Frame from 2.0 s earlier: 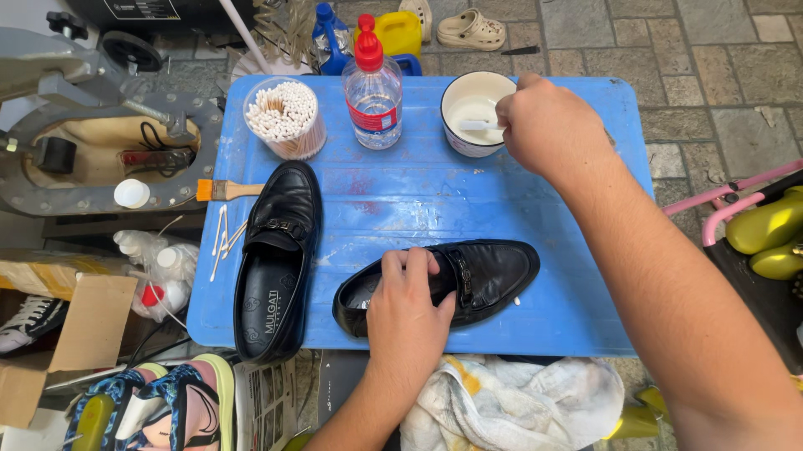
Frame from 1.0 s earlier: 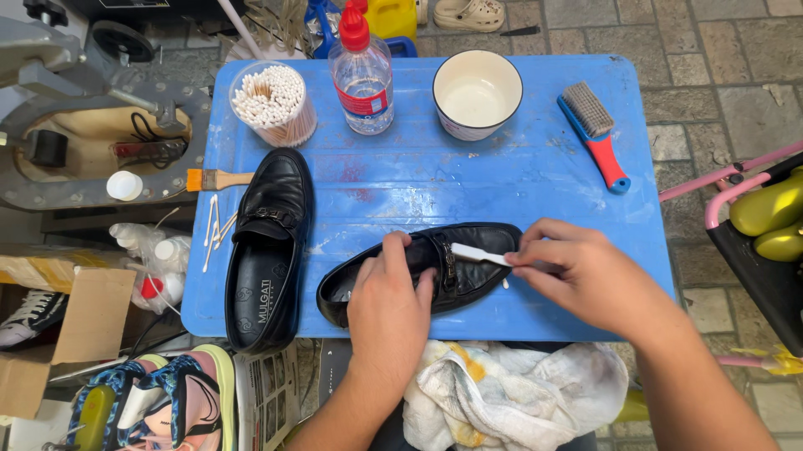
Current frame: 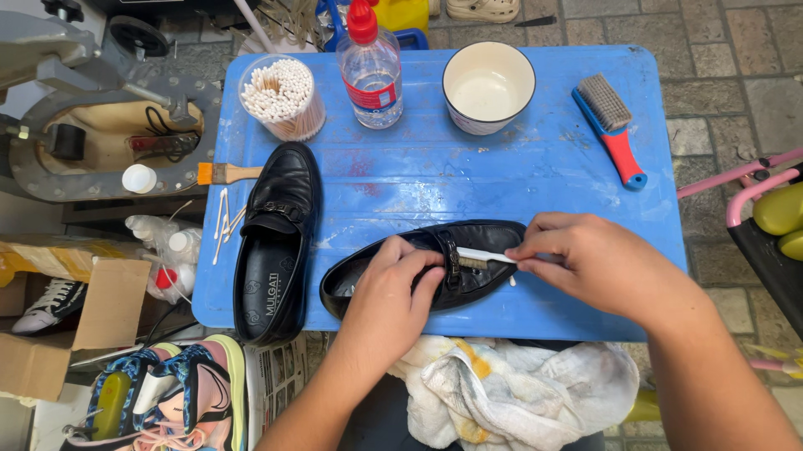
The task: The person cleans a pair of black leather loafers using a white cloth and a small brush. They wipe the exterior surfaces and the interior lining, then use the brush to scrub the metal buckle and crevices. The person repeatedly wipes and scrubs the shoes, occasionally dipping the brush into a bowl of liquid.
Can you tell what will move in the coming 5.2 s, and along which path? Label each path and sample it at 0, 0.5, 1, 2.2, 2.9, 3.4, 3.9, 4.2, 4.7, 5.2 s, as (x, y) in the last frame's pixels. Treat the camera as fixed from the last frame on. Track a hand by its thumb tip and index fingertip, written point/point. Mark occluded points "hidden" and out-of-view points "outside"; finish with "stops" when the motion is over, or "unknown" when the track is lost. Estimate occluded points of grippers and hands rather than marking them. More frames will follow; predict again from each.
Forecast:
white toothbrush: (509, 259) (487, 243) (459, 251) (486, 261) (461, 253) (486, 253) (511, 231) (522, 248) (519, 276) (469, 289)
left hand: (442, 272)/(440, 258) (393, 251)/(406, 233) (387, 245)/(403, 229) (395, 246)/(401, 236) stops
right hand: (522, 269)/(511, 257) (507, 257)/(489, 248) (470, 261)/(469, 252) (509, 276)/(500, 264) (487, 271)/(466, 256) (511, 260)/(507, 249) (528, 240)/(523, 232) (539, 255)/(535, 247) (537, 288)/(527, 273) (502, 300)/(491, 285)

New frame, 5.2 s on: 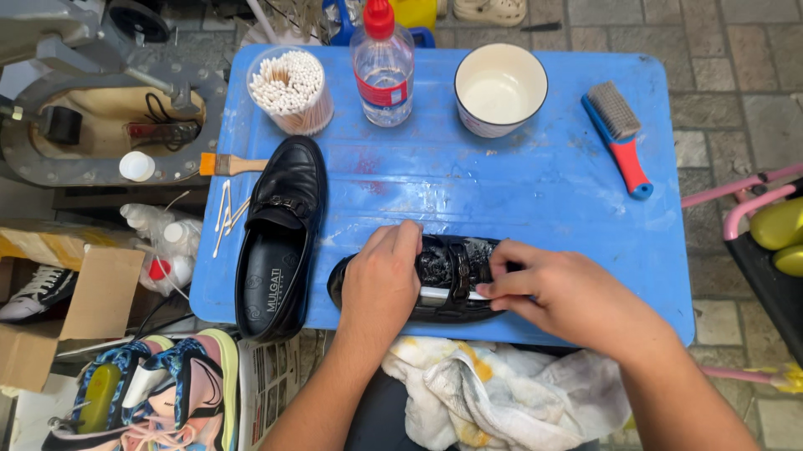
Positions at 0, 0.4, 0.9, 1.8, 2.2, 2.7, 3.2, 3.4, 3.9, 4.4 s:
white toothbrush: (478, 294) (488, 290) (477, 260) (507, 279) (518, 274) (519, 288) (523, 282) (475, 277) (502, 263) (516, 261)
right hand: (511, 307)/(500, 291) (510, 305)/(504, 287) (497, 276)/(494, 268) (524, 292)/(512, 276) (523, 293)/(516, 275) (529, 299)/(523, 285) (525, 296)/(518, 278) (500, 287)/(487, 277) (513, 279)/(511, 270) (542, 279)/(533, 269)

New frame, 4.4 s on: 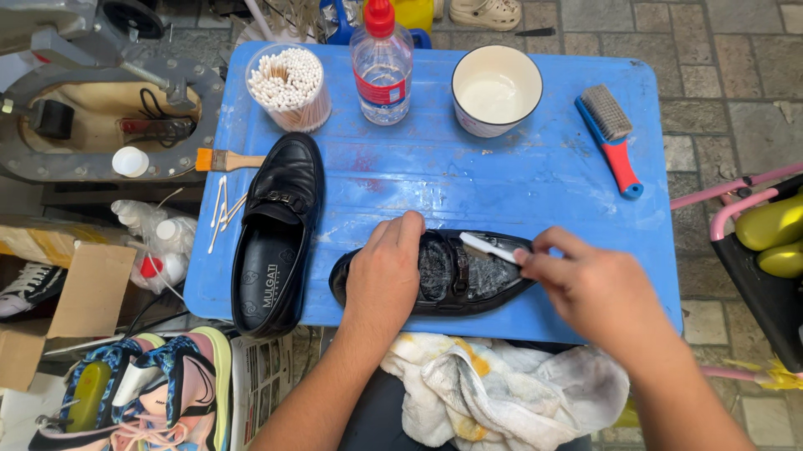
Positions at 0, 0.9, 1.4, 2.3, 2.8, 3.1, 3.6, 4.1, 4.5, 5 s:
white toothbrush: (512, 257) (553, 270) (552, 265) (541, 276) (478, 263) (510, 267) (471, 264) (510, 253) (515, 244) (513, 263)
right hand: (537, 275)/(529, 265) (569, 288)/(565, 277) (562, 292)/(564, 282) (549, 303)/(549, 288) (492, 283)/(491, 271) (521, 282)/(508, 266) (492, 281)/(487, 270) (514, 264)/(512, 255) (533, 261)/(504, 247) (529, 283)/(512, 265)

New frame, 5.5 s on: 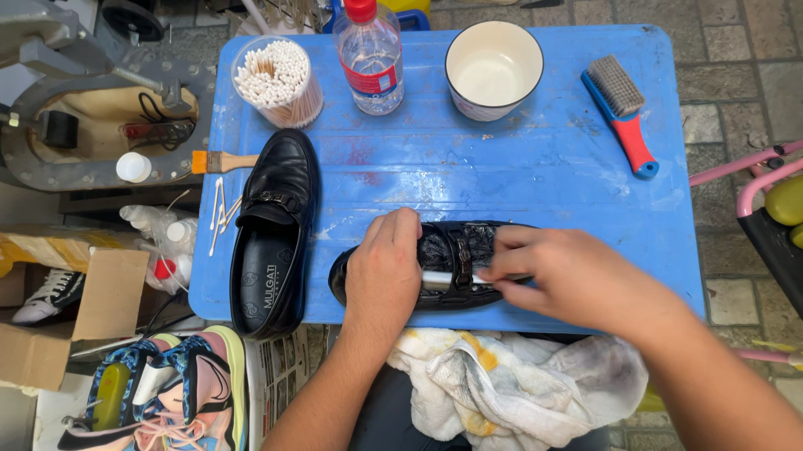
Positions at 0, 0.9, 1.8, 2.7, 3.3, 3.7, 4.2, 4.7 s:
white toothbrush: (478, 278) (533, 270) (532, 231) (547, 210) stops
stained white cloth: (514, 386) (514, 386) (514, 386) (504, 395) (569, 380) (568, 375) (532, 355) (528, 358)
left hand: (404, 242)/(411, 234) (404, 238)/(411, 231) (403, 239)/(410, 232) (467, 374)/(455, 356) (571, 363)/(563, 319) (577, 365)/(588, 329) (412, 254)/(411, 245) (409, 238)/(421, 217)
right hand: (511, 292)/(492, 275) (556, 288)/(540, 268) (556, 250)/(552, 232) (498, 366)/(495, 350) (618, 301)/(669, 300) (593, 306)/(582, 285) (554, 259)/(550, 243) (566, 254)/(572, 243)

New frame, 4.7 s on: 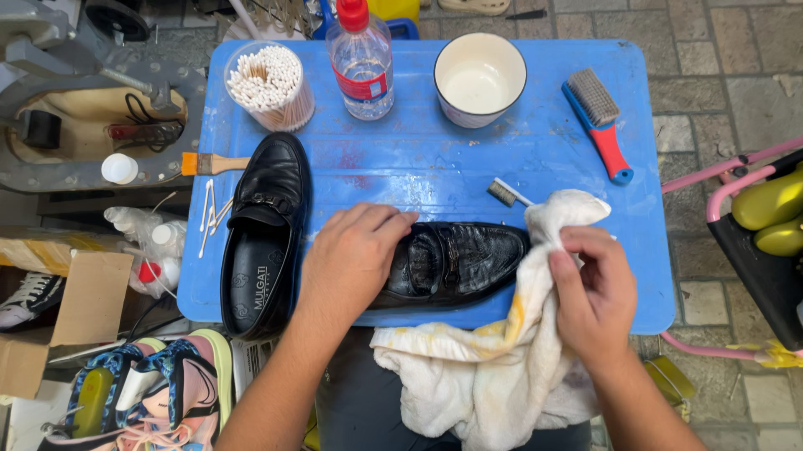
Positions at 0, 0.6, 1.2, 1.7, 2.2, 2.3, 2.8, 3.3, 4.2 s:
black leather loafer: (424, 264) (421, 266) (418, 265) (421, 268) (417, 268) (417, 265) (414, 263) (402, 241) (419, 221)
stained white cloth: (512, 351) (494, 351) (485, 345) (496, 348) (490, 351) (486, 348) (488, 348) (508, 341) (488, 346)
left hand: (400, 235)/(412, 216) (391, 240)/(407, 218) (397, 238)/(408, 213) (395, 237)/(410, 216) (392, 235)/(402, 223) (395, 236)/(405, 228) (387, 236)/(402, 224) (355, 251)/(367, 226) (363, 241)/(376, 170)
right hand: (549, 253)/(555, 243) (475, 308)/(458, 256) (450, 314)/(449, 268) (534, 264)/(524, 247) (476, 331)/(456, 273) (465, 324)/(453, 264) (509, 293)/(472, 271) (568, 287)/(583, 237) (439, 308)/(442, 223)

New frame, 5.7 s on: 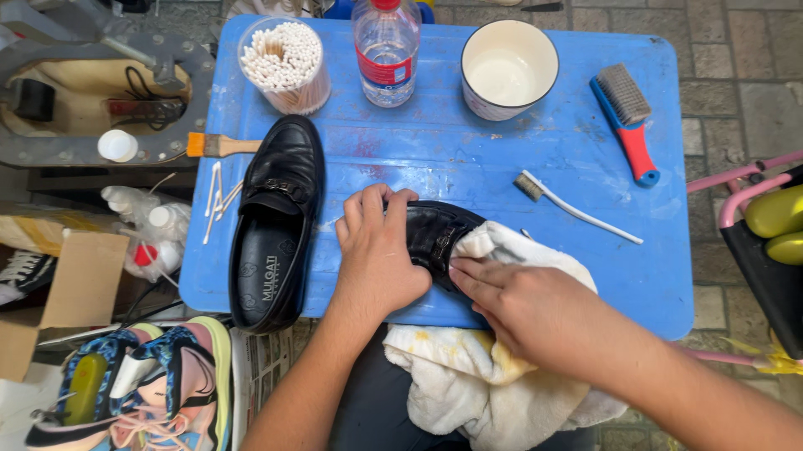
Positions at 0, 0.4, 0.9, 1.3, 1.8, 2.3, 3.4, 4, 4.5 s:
black leather loafer: (452, 248) (458, 249) (460, 248) (462, 247) (457, 245) (459, 248) (485, 258) (485, 253) (482, 250)
stained white cloth: (508, 345) (511, 343) (511, 337) (515, 338) (512, 339) (514, 342) (536, 372) (536, 376) (530, 375)
left hand: (415, 265)/(409, 194) (416, 266)/(415, 198) (416, 266)/(414, 196) (417, 269)/(411, 197) (416, 267)/(410, 196) (416, 268)/(410, 197) (468, 278)/(462, 246) (488, 257)/(480, 233) (454, 250)/(445, 205)
right hand: (482, 315)/(457, 270) (459, 313)/(470, 235) (487, 295)/(479, 243) (500, 278)/(472, 229) (492, 288)/(458, 248) (499, 290)/(479, 272) (550, 310)/(595, 258) (546, 313)/(568, 268) (560, 332)/(569, 288)

